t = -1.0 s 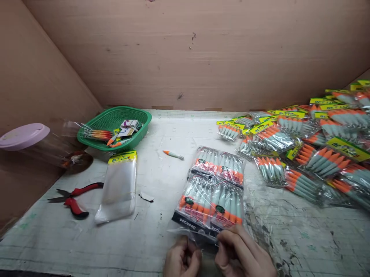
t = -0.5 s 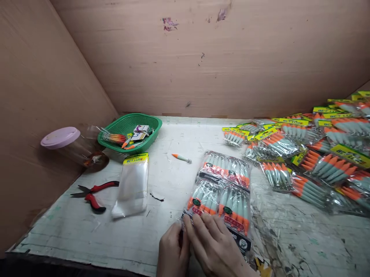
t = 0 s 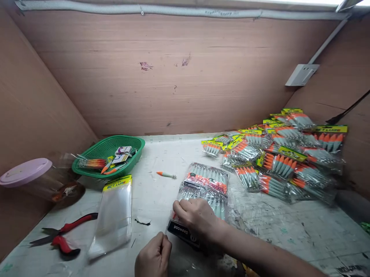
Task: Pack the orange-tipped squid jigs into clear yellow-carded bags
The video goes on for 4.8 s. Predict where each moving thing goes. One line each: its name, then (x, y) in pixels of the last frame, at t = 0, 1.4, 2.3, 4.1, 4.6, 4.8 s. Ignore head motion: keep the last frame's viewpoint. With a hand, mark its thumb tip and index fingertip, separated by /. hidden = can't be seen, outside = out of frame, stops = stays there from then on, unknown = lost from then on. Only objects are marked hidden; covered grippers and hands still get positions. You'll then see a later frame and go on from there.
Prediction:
large clear bag of black-carded jig packs: (201, 204) (205, 187) hidden (2, 276) (35, 274) (47, 260)
red-handled pliers: (61, 236) (61, 236) hidden hidden hidden (112, 180)
left hand: (164, 236)/(160, 257) (168, 183)/(178, 179) unknown

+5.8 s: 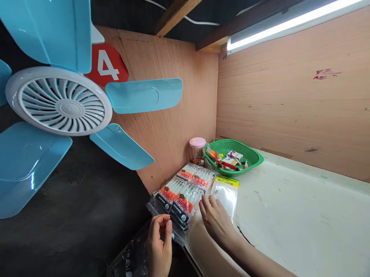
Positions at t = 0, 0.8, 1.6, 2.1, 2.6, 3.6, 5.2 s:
yellow-carded pack of squid jigs: outside outside outside outside outside outside (330, 175)
left hand: (172, 222)/(169, 220) (213, 224)/(217, 226) unknown

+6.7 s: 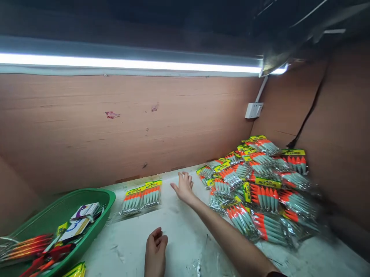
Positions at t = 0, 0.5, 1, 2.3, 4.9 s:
yellow-carded pack of squid jigs: (220, 189) (224, 180) (198, 188) (164, 190) (164, 190)
yellow-carded pack of squid jigs: hidden hidden (218, 187) (209, 175) (126, 199)
left hand: (165, 229)/(160, 227) (217, 182)/(216, 184) (186, 192)/(187, 193) (182, 198)/(193, 203) unknown
right hand: (174, 183)/(178, 174) (224, 165)/(226, 164) (192, 184)/(190, 187) (214, 178)/(206, 175) (223, 188)/(214, 182)

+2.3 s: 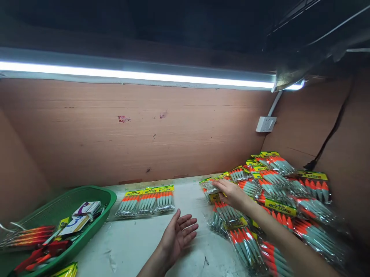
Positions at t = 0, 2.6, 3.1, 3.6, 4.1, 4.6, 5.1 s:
yellow-carded pack of squid jigs: (213, 189) (126, 202) stops
yellow-carded pack of squid jigs: hidden (220, 202) (216, 204) (150, 197) stops
yellow-carded pack of squid jigs: (246, 245) (246, 245) (246, 245) (246, 245) (240, 239) (242, 240) (176, 191)
yellow-carded pack of squid jigs: hidden (214, 219) (214, 219) (214, 219) (214, 219) (218, 216) (159, 203)
right hand: (218, 193)/(210, 188) (227, 205)/(217, 196) (227, 214)/(214, 201) (140, 200)/(143, 190) (233, 249)/(237, 234) (236, 238)/(247, 224) (175, 192)/(177, 190)

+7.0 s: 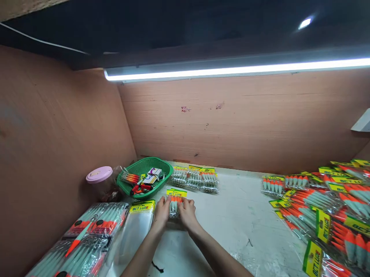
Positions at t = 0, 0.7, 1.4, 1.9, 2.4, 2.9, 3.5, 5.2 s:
yellow-carded pack of squid jigs: (273, 185) (275, 185) (233, 190) (175, 196) (171, 195) stops
yellow-carded pack of squid jigs: hidden hidden hidden hidden outside outside (323, 252) (188, 203)
left hand: (173, 196)/(172, 195) (198, 206)/(192, 194) (214, 200)/(220, 200) (157, 205)/(161, 199) unknown
right hand: (177, 202)/(179, 197) (260, 186)/(263, 180) (245, 198)/(232, 186) (160, 206)/(161, 188) (286, 186)/(290, 181) (299, 191)/(301, 187) (343, 267)/(319, 250) outside

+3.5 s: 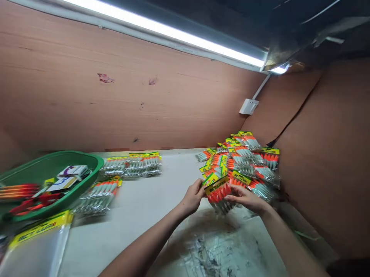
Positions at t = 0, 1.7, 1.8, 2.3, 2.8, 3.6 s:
yellow-carded pack of squid jigs: (220, 192) (125, 195) (125, 195) (125, 195) (125, 195) hidden
yellow-carded pack of squid jigs: hidden (229, 212) (221, 202) (183, 198) (149, 192) (126, 190)
left hand: (205, 186)/(206, 189) (228, 207)/(213, 198) (222, 202)/(207, 195) (180, 193)/(180, 193) unknown
right hand: (225, 197)/(218, 192) (232, 209)/(231, 207) (228, 198)/(223, 199) (233, 181)/(230, 177) (151, 183)/(152, 187) (210, 169)/(213, 166)

